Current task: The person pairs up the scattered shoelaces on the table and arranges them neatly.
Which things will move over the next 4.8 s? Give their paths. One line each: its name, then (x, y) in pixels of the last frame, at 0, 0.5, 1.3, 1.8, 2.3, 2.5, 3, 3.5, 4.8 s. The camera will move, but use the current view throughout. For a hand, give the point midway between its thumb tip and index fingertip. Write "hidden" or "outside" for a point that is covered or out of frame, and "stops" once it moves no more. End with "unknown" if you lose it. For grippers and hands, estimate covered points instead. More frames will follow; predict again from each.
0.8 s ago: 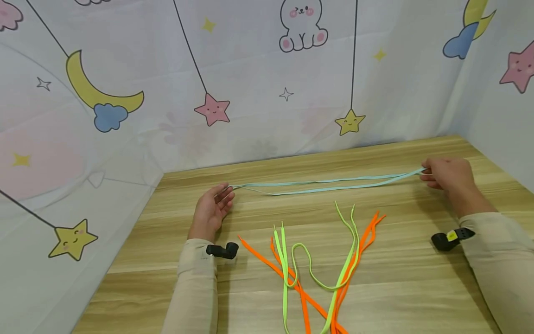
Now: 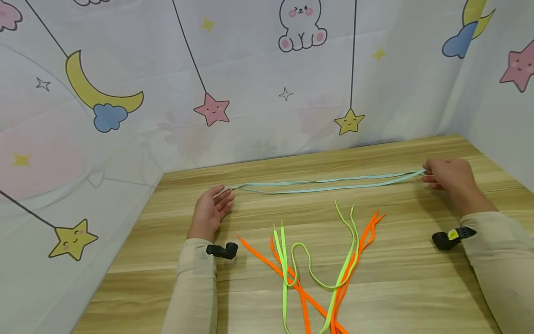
left hand: (219, 186) (217, 185) (211, 185) (217, 184) (227, 183) (233, 184) (263, 191) (278, 200) (287, 206)
right hand: (416, 166) (418, 165) (423, 163) (421, 163) (409, 162) (399, 164) (374, 169) (350, 193) (347, 230)

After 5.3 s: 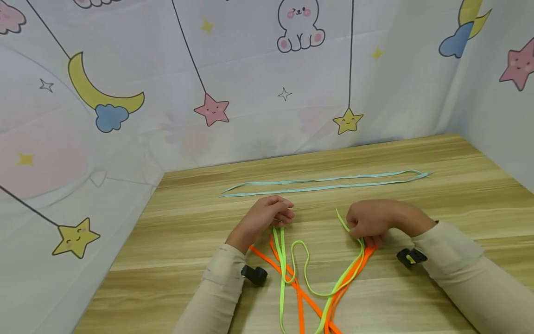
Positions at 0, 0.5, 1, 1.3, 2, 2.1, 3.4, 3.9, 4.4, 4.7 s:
neon green shoelace: (323, 320) (323, 315) (322, 309) (323, 293) (322, 275) (321, 273) (320, 208) (324, 207) (328, 208) (330, 209)
left hand: (286, 204) (286, 206) (292, 205) (306, 208) (325, 220) (324, 220) (306, 221) (305, 223) (307, 227) (306, 228)
right hand: (354, 233) (338, 214) (333, 188) (334, 180) (345, 165) (346, 164) (378, 149) (385, 149) (392, 150) (396, 150)

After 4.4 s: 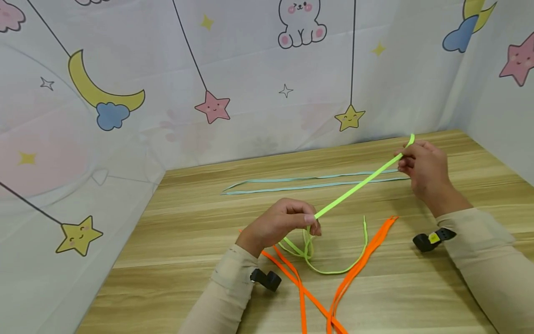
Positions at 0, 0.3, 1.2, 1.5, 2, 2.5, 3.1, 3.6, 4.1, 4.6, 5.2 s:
neon green shoelace: (330, 206) (332, 206) (329, 185) (329, 179) (328, 170) (328, 169) (332, 172) (330, 177) (332, 184) (332, 189) (332, 194)
left hand: (309, 225) (308, 225) (281, 204) (269, 194) (250, 186) (244, 185) (242, 187) (238, 194) (238, 197) (235, 199) (232, 197)
right hand: (395, 147) (399, 147) (403, 147) (404, 147) (404, 147) (404, 148) (412, 154) (413, 158) (410, 165) (416, 166) (423, 165)

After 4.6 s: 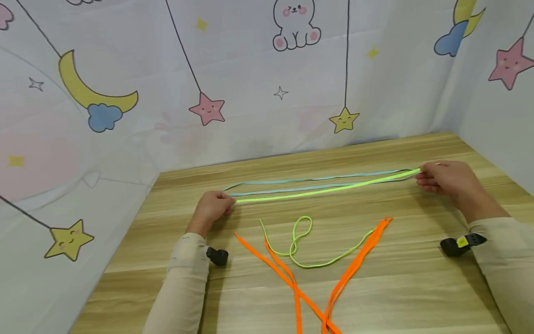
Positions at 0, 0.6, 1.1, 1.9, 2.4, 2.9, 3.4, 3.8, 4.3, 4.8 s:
left hand: (230, 202) (227, 199) (220, 194) (227, 190) (252, 202) (277, 232) (284, 246) (281, 247) (279, 253) (279, 249)
right hand: (409, 168) (416, 167) (417, 167) (414, 166) (394, 168) (371, 177) (350, 194) (339, 222) (344, 243) (350, 251)

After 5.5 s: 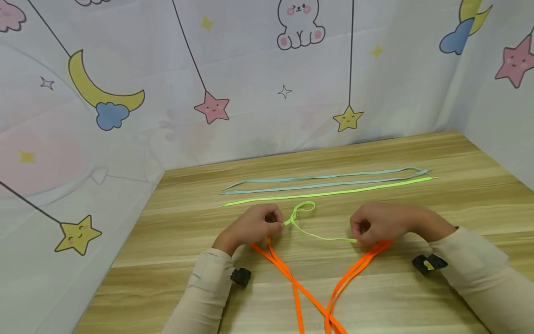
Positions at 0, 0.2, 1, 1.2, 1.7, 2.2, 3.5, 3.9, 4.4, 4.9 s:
neon green shoelace: (300, 229) (302, 222) (319, 227) (320, 225) (323, 219) (321, 212) (325, 184) (325, 189) (325, 194) (326, 199)
left hand: (278, 225) (276, 218) (268, 205) (266, 203) (252, 194) (239, 189) (230, 190) (230, 191) (229, 197) (228, 204)
right hand: (356, 241) (352, 234) (363, 193) (366, 188) (376, 178) (385, 170) (404, 166) (405, 169) (407, 177) (407, 183)

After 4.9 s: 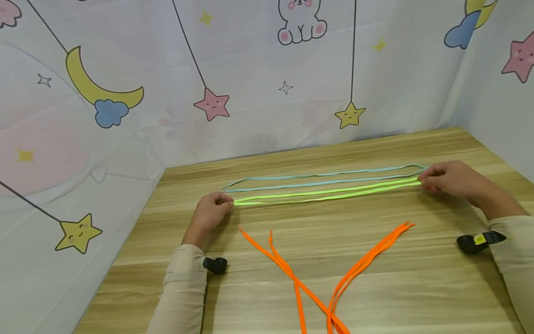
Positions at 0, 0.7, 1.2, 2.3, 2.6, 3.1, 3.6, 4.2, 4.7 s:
left hand: (229, 202) (224, 203) (223, 200) (254, 200) (263, 212) (272, 228) (272, 240) (269, 236) (263, 228)
right hand: (410, 181) (415, 182) (419, 176) (393, 177) (374, 185) (346, 217) (336, 239) (332, 253) (337, 269)

